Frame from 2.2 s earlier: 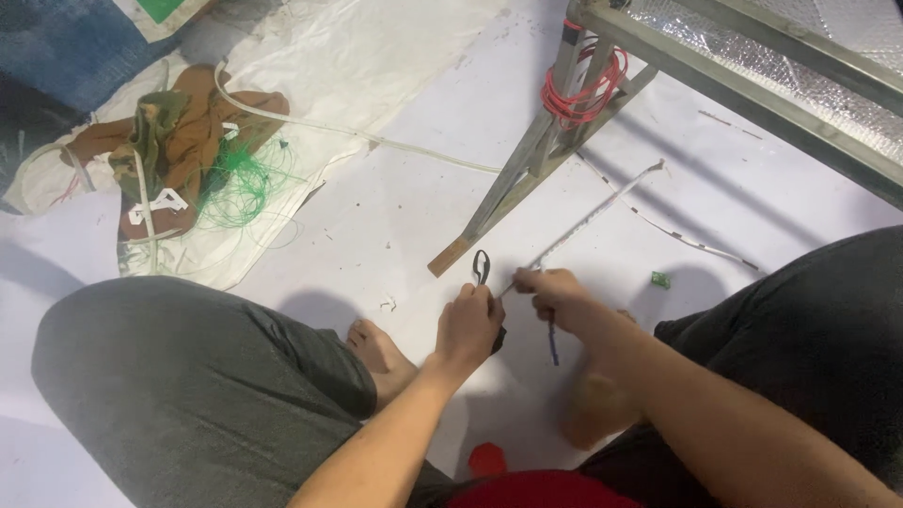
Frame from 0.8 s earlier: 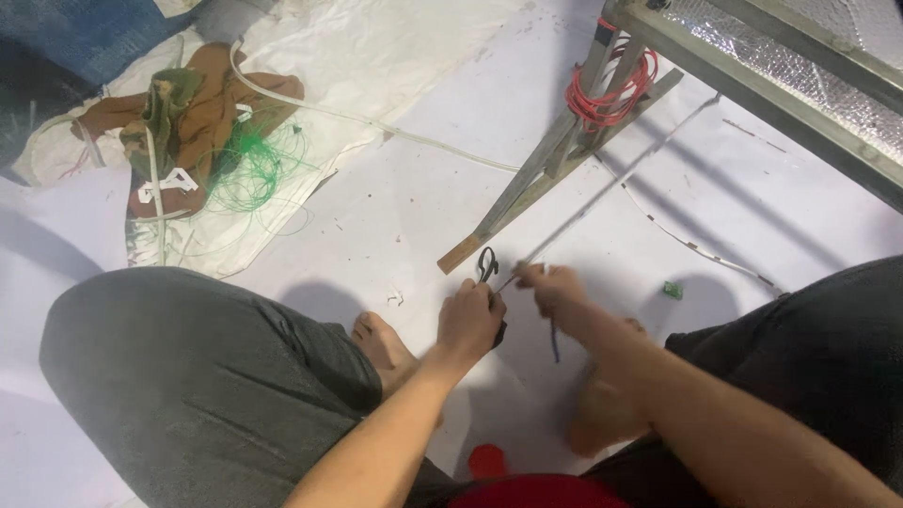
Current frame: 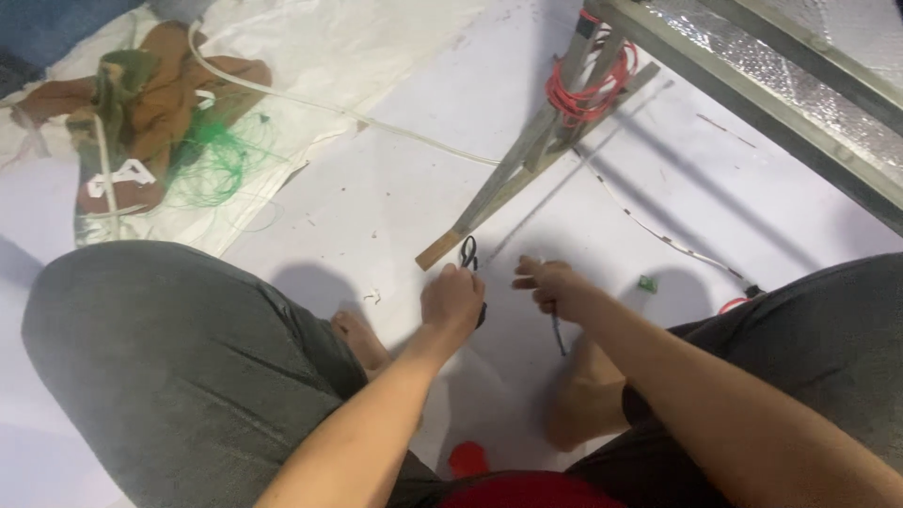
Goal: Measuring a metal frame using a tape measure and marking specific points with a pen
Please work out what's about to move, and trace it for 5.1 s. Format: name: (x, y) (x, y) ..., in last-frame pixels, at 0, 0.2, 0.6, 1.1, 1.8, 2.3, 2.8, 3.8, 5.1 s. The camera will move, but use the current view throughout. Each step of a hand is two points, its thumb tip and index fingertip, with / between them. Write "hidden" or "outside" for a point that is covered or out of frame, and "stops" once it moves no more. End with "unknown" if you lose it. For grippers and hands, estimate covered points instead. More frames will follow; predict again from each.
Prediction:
black tape measure: (480, 309) (494, 304) (515, 287) (527, 279) (534, 283) (530, 285) (533, 285) (548, 282) (516, 284)
blue and white pen: (556, 325) (537, 338) (546, 331) (567, 337) (574, 339) (577, 340) (580, 342) (587, 349) (556, 282)
left hand: (472, 278)/(467, 295) (483, 270)/(479, 285) (507, 252)/(503, 271) (516, 245)/(518, 267) (523, 246)/(524, 266) (519, 251)/(518, 270) (520, 255)/(522, 274) (541, 248)/(539, 266) (509, 250)/(510, 271)
right hand: (520, 258)/(519, 272) (502, 267)/(523, 272) (525, 262)/(536, 266) (552, 273)/(555, 276) (560, 277)/(562, 282) (557, 280)/(560, 284) (558, 283)/(561, 286) (565, 291)/(563, 296) (537, 212)/(550, 229)

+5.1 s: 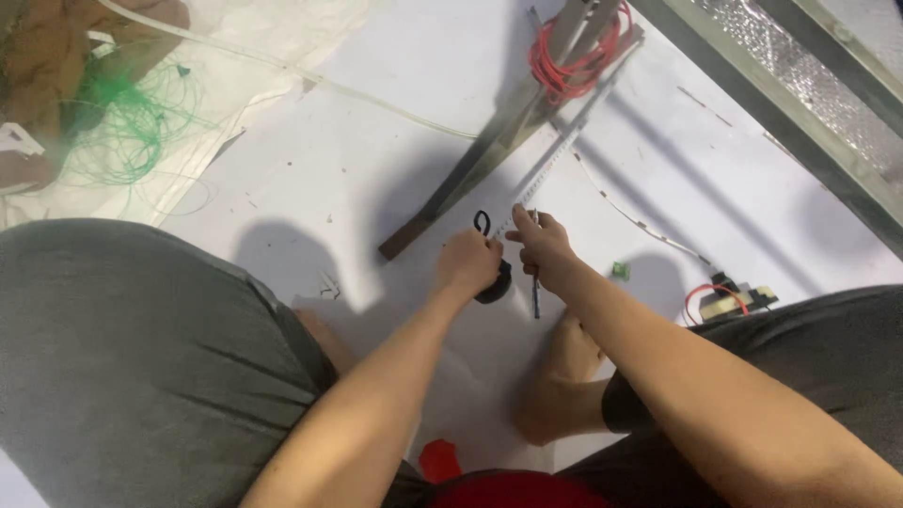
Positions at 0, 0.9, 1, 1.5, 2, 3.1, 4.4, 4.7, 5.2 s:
black tape measure: (494, 282) (502, 271) (504, 272) (508, 275) (504, 274) (501, 279) (458, 307) (440, 315) (427, 313)
blue and white pen: (536, 279) (522, 267) (524, 268) (531, 271) (530, 270) (528, 267) (518, 256) (508, 255) (498, 253)
left hand: (487, 245)/(488, 268) (496, 236)/(493, 254) (500, 229)/(491, 247) (502, 237)/(502, 256) (495, 235)/(496, 257) (496, 240)/(495, 266) (466, 271)/(458, 290) (450, 279)/(440, 291) (434, 280)/(428, 291)
right hand: (519, 205)/(530, 219) (498, 203)/(520, 204) (504, 204)/(526, 203) (507, 209)/(531, 207) (503, 210)/(519, 211) (516, 205)/(522, 213) (500, 195)/(510, 206) (491, 191)/(511, 204) (482, 190)/(493, 202)

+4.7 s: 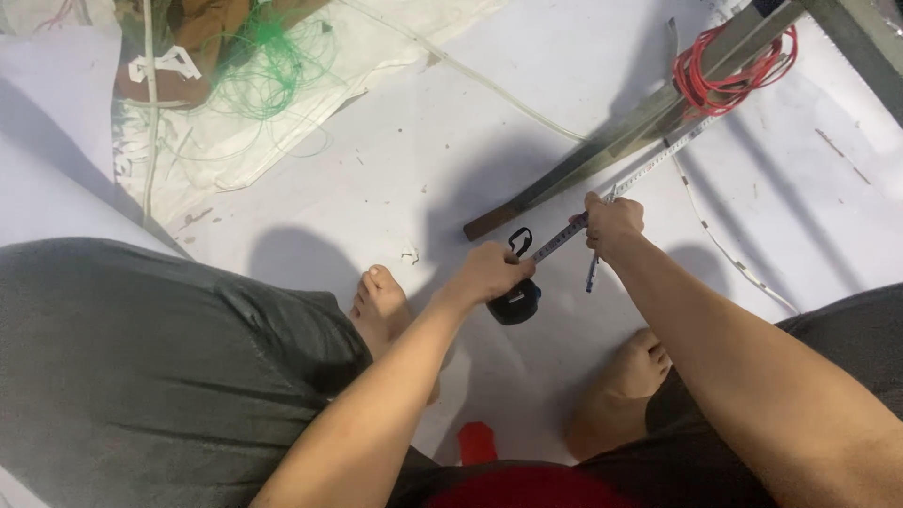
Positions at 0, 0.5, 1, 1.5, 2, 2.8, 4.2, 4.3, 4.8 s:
black tape measure: (514, 301) (501, 296) (496, 291) (494, 291) (487, 288) (481, 279) (470, 269) stops
blue and white pen: (593, 260) (582, 255) (576, 252) (575, 252) (568, 250) (555, 254) stops
left hand: (540, 266)/(522, 277) (522, 263)/(511, 274) (519, 257)/(502, 266) (519, 257)/(500, 266) (500, 257)/(493, 257) (480, 249)/(475, 247) (471, 239)/(469, 240) stops
right hand: (594, 192)/(607, 210) (583, 189)/(588, 205) (579, 185)/(581, 202) (572, 186)/(574, 200) (571, 184)/(579, 198) (562, 199)/(576, 203) (541, 211)/(578, 202) stops

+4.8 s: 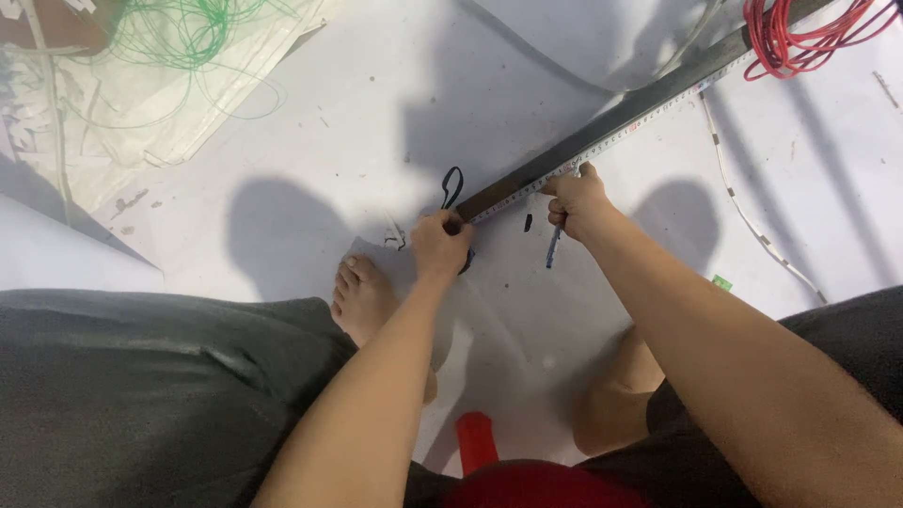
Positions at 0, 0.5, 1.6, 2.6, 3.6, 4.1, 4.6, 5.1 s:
black tape measure: (463, 257) (463, 257) (461, 256) (464, 267) (521, 321) (500, 343) stops
blue and white pen: (556, 236) (557, 237) (589, 277) (638, 340) (685, 382) (677, 345) (688, 336) (685, 337)
left hand: (465, 225)/(462, 223) (464, 226)/(463, 223) (467, 226)/(463, 226) (475, 240)/(472, 240) (548, 303)/(543, 288) (534, 334)/(527, 313) (536, 349)/(525, 317) (545, 348)/(525, 310)
right hand: (541, 190)/(582, 171) (542, 190)/(585, 172) (569, 225)/(589, 213) (609, 285)/(605, 277) (705, 315)/(681, 308) (741, 296)/(720, 301) (758, 288)/(741, 279) (754, 293)/(740, 280)

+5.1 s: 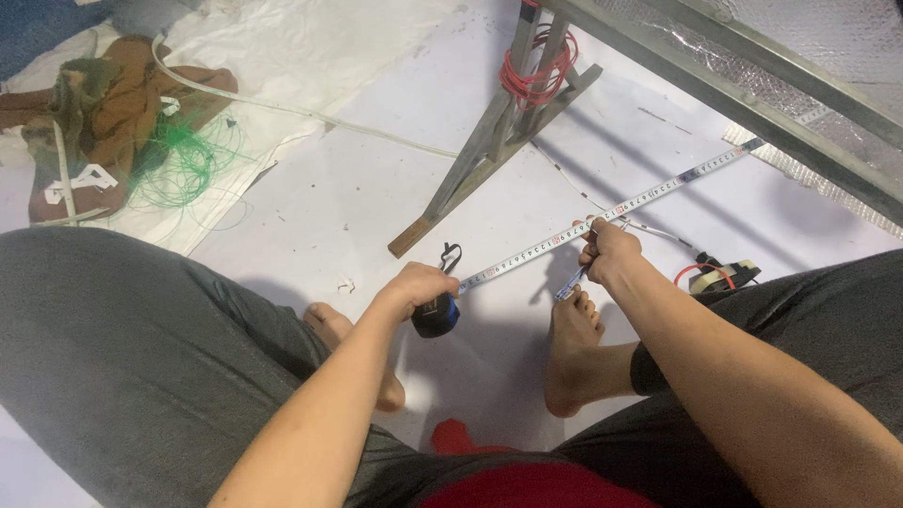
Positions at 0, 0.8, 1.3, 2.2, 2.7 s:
black tape measure: (435, 315) (452, 307) (471, 295) (485, 313) (490, 303)
blue and white pen: (576, 275) (569, 277) (535, 299) (545, 292) (537, 309)
left hand: (461, 293)/(445, 282) (475, 286)/(471, 279) (490, 267)/(488, 266) (502, 282)/(500, 281) (494, 266)/(496, 274)
right hand: (595, 221)/(586, 220) (573, 228)/(566, 229) (511, 242)/(515, 252) (537, 227)/(525, 236) (496, 245)/(497, 268)

